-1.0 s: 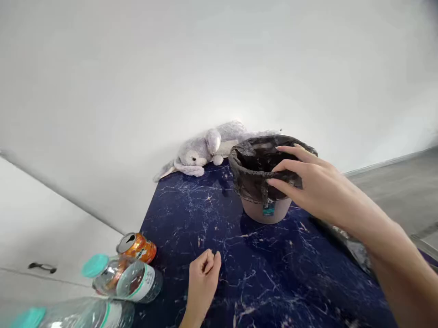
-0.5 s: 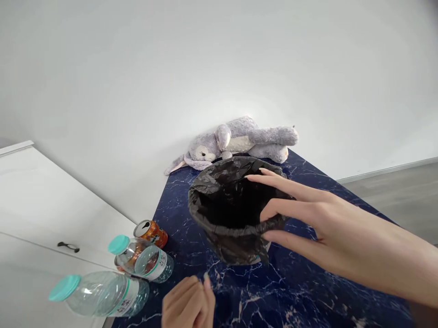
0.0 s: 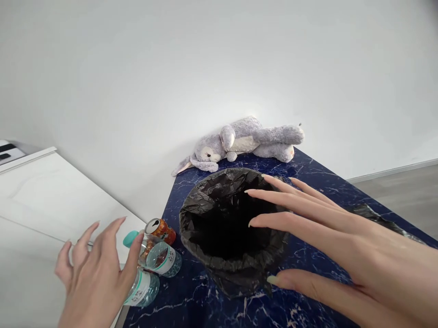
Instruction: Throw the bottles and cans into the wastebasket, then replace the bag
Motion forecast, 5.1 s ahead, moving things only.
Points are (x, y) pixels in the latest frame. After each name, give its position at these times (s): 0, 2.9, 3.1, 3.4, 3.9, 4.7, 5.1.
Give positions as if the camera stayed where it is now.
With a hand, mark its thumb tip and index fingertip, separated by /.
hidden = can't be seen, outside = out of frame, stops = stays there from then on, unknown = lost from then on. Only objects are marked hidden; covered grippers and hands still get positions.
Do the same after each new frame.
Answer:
clear bottle with teal cap: (156, 255) hidden (200, 219) (265, 229) stops
orange soda can: (162, 231) (162, 231) (162, 231) (162, 231) (162, 231) (160, 224) (185, 221)
right hand: (275, 271)/(248, 224) (282, 271)/(253, 228) (282, 268)/(253, 225) (287, 263)/(260, 211) (283, 259)/(253, 211) (290, 257)/(256, 210) (304, 249)/(276, 177)

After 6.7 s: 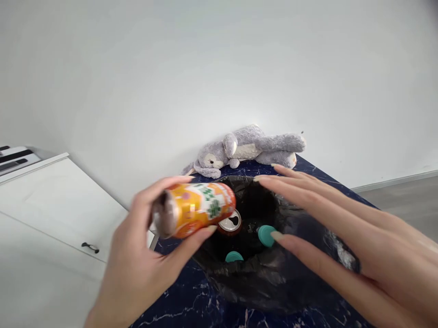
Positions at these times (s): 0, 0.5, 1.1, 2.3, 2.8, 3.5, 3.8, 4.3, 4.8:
black trash bag: (250, 251) (250, 251) (250, 251) (252, 227) (250, 228) (239, 224) stops
orange soda can: (195, 209) (256, 205) (232, 218) stops
left hand: (203, 218)/(180, 178) (262, 228)/(256, 171) (188, 183)/(187, 178) unknown
right hand: (284, 246)/(260, 186) (289, 224)/(272, 166) (285, 174)/(277, 157) (282, 164)/(275, 158) (285, 166)/(281, 155) (312, 160)/(305, 149) (302, 158)/(294, 155) (281, 185)/(277, 184) (295, 184)/(272, 165)

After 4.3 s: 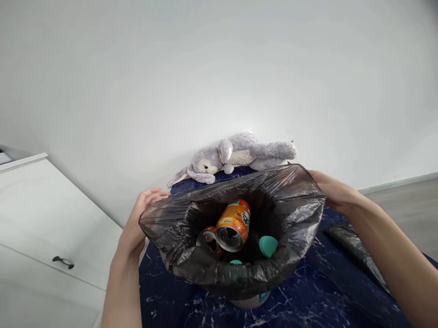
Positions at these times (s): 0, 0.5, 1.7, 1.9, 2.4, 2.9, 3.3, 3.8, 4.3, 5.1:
black trash bag: (236, 232) (240, 230) (239, 232) (239, 232) (212, 228) (226, 266) (203, 258) (224, 259) (225, 258) (227, 252)
left hand: (169, 198)/(165, 192) (177, 208)/(187, 185) (190, 205)/(195, 222) (196, 212)/(201, 224) (176, 207)/(187, 228) (259, 301)/(281, 265) (230, 305)/(192, 202) (237, 265)/(223, 227) (207, 238)/(214, 254) (224, 277)/(221, 235)
right hand: (280, 190)/(275, 189) (298, 187)/(273, 169) (300, 186)/(269, 188) (295, 174)/(268, 183) (193, 243)/(215, 178) (205, 259)/(193, 230) (189, 219)/(204, 276) (194, 213)/(214, 288) (223, 262)/(214, 285) (260, 227)/(242, 238)

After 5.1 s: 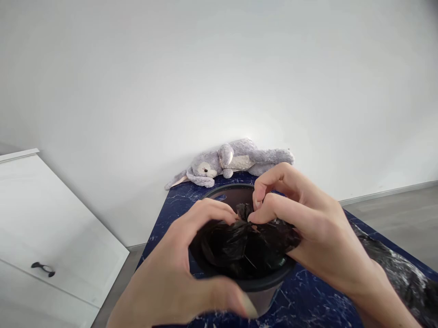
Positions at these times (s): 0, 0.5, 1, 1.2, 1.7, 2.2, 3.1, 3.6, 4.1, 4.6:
black trash bag: (245, 242) (246, 249) (240, 244) (240, 242) (239, 236) (241, 242) (243, 238) (245, 239) (246, 242) (262, 252)
left hand: (246, 265)/(238, 227) (240, 217)/(244, 224) (225, 202)/(221, 214) (213, 195)/(208, 208) (189, 188)/(186, 198) (199, 185)/(194, 199) (189, 184)/(184, 196) (249, 226)/(241, 210) (232, 210)/(234, 216) (248, 228)/(261, 228)
right hand: (275, 220)/(262, 227) (277, 234)/(254, 236) (254, 217)/(248, 232) (255, 216)/(250, 231) (277, 209)/(264, 221) (248, 206)/(265, 216) (256, 197)/(276, 210) (245, 199)/(255, 212) (242, 215)/(234, 198) (254, 231)/(256, 243)

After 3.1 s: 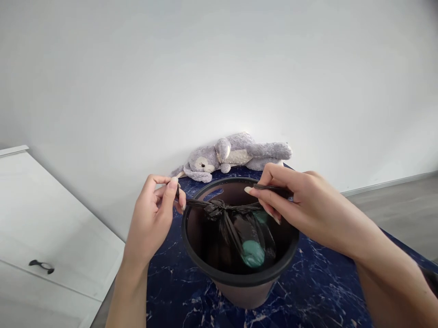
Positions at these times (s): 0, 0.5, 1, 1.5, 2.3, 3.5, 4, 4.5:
mauve plastic wastebasket: (242, 258) (242, 258) (242, 258) (242, 258) (242, 258) (252, 261) (209, 230) (200, 223)
black trash bag: (237, 233) (238, 235) (240, 238) (257, 247) (240, 235) hidden (308, 157) (287, 181)
clear bottle with teal cap: (253, 251) (253, 251) (253, 251) (253, 251) (253, 251) hidden (308, 170) (284, 188)
orange soda can: hidden hidden hidden hidden hidden hidden (297, 133) (272, 171)
left hand: (181, 179)/(176, 191) (243, 222)/(235, 204) (226, 204)/(228, 211) (242, 224)/(255, 223) unknown
right hand: (251, 191)/(272, 204) (237, 193)/(248, 207) (235, 210)/(227, 192) (248, 226)/(251, 238) (230, 202)/(233, 202) unknown

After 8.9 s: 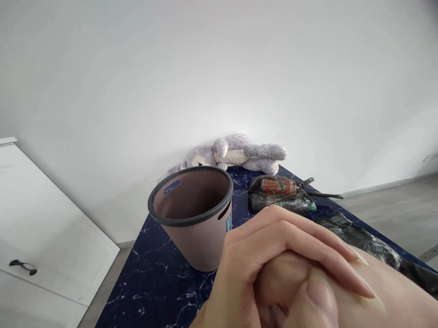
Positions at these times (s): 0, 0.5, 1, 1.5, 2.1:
left hand: (321, 274)/(371, 323) (306, 256)/(314, 250) (256, 282)/(254, 294) (258, 294)/(257, 305) (257, 296)/(258, 305)

